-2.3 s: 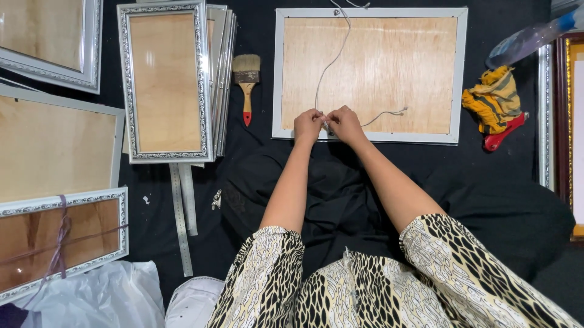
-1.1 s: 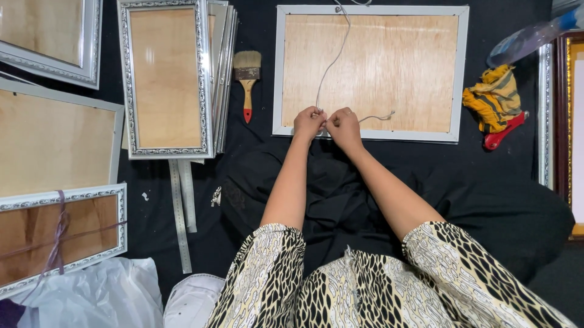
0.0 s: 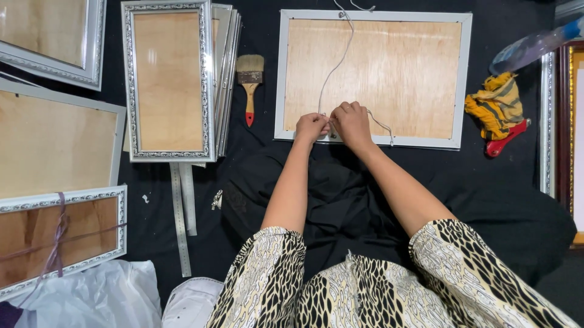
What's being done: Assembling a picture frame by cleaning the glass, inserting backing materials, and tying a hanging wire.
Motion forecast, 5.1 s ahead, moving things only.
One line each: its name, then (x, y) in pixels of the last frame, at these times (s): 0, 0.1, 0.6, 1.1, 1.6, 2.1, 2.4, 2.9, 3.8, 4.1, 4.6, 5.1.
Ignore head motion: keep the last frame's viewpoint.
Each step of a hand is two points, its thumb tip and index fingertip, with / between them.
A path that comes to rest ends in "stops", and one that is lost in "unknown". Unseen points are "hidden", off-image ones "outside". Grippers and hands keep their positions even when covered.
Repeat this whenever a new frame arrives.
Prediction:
right hand: (332, 121)/(334, 118) (331, 120)/(334, 118) (332, 121)/(336, 122) (333, 132)/(328, 128) (324, 130)/(328, 129) (330, 118)/(331, 122) (353, 104)/(353, 109) (332, 125)/(334, 122) (330, 129)/(329, 126) (325, 131)/(333, 129) (329, 124)/(331, 128) (363, 104)/(372, 108)

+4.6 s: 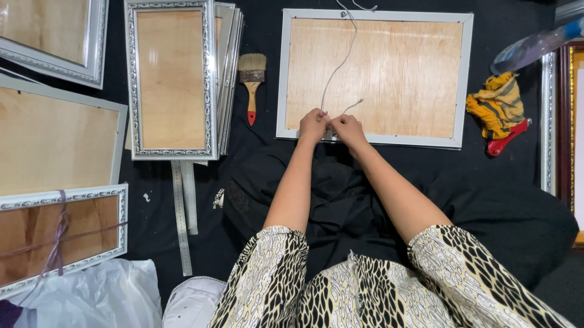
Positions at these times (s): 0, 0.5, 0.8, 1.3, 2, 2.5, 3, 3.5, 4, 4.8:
right hand: (330, 123)/(331, 128) (364, 104)/(373, 108) (336, 123)/(336, 119) (334, 124)/(339, 120) (325, 133)/(331, 128) (334, 129)/(338, 129) (339, 119)/(341, 124) (343, 119)/(344, 113) (334, 123)/(339, 123) (325, 134)/(332, 130)

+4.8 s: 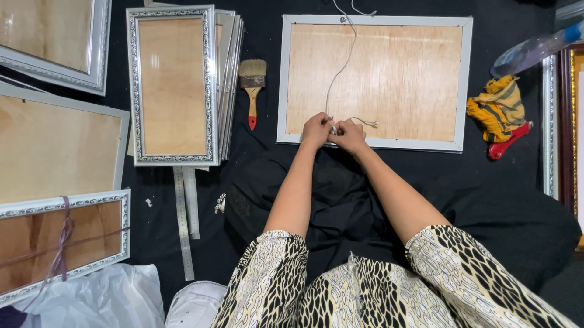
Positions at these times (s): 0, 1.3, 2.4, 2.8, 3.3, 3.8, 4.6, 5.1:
right hand: (326, 138)/(333, 133) (363, 113)/(369, 112) (331, 128)/(333, 128) (330, 135)/(331, 133) (328, 135)/(335, 134) (335, 133)/(340, 133) (341, 120)/(340, 126) (369, 112)/(375, 108)

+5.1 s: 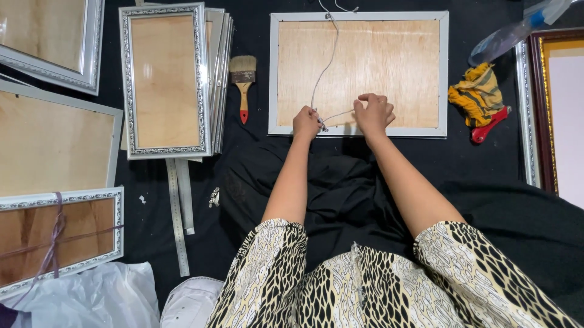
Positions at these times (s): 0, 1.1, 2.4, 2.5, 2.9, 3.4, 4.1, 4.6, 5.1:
right hand: (356, 103)/(361, 100) (322, 124)/(322, 122) (321, 127)/(319, 124) (321, 128)/(319, 125) (312, 134)/(318, 130) (319, 129)/(323, 127) (317, 135)/(321, 128) (320, 130)/(323, 129) (323, 128)/(327, 132)

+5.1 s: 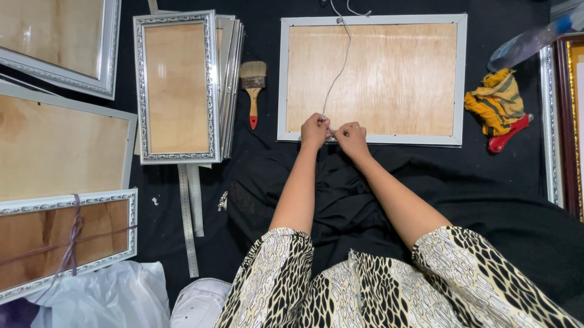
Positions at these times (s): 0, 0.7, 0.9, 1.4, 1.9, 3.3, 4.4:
right hand: (333, 133)/(337, 138) (338, 126)/(339, 122) (338, 133)/(338, 129) (334, 130)/(336, 129) (334, 129)/(335, 129) (326, 133)/(331, 131) (336, 126)/(341, 135)

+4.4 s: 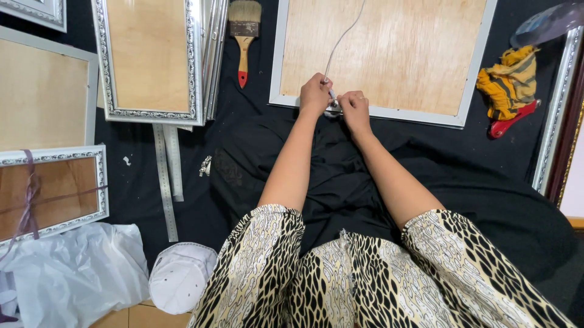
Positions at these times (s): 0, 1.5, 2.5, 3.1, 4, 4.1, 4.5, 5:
right hand: (337, 96)/(341, 107) (334, 97)/(334, 95) (330, 101)/(330, 99) (323, 103)/(332, 100) (343, 94)/(347, 98) (337, 99)/(340, 95) (337, 97)/(339, 97) (335, 99)/(336, 101)

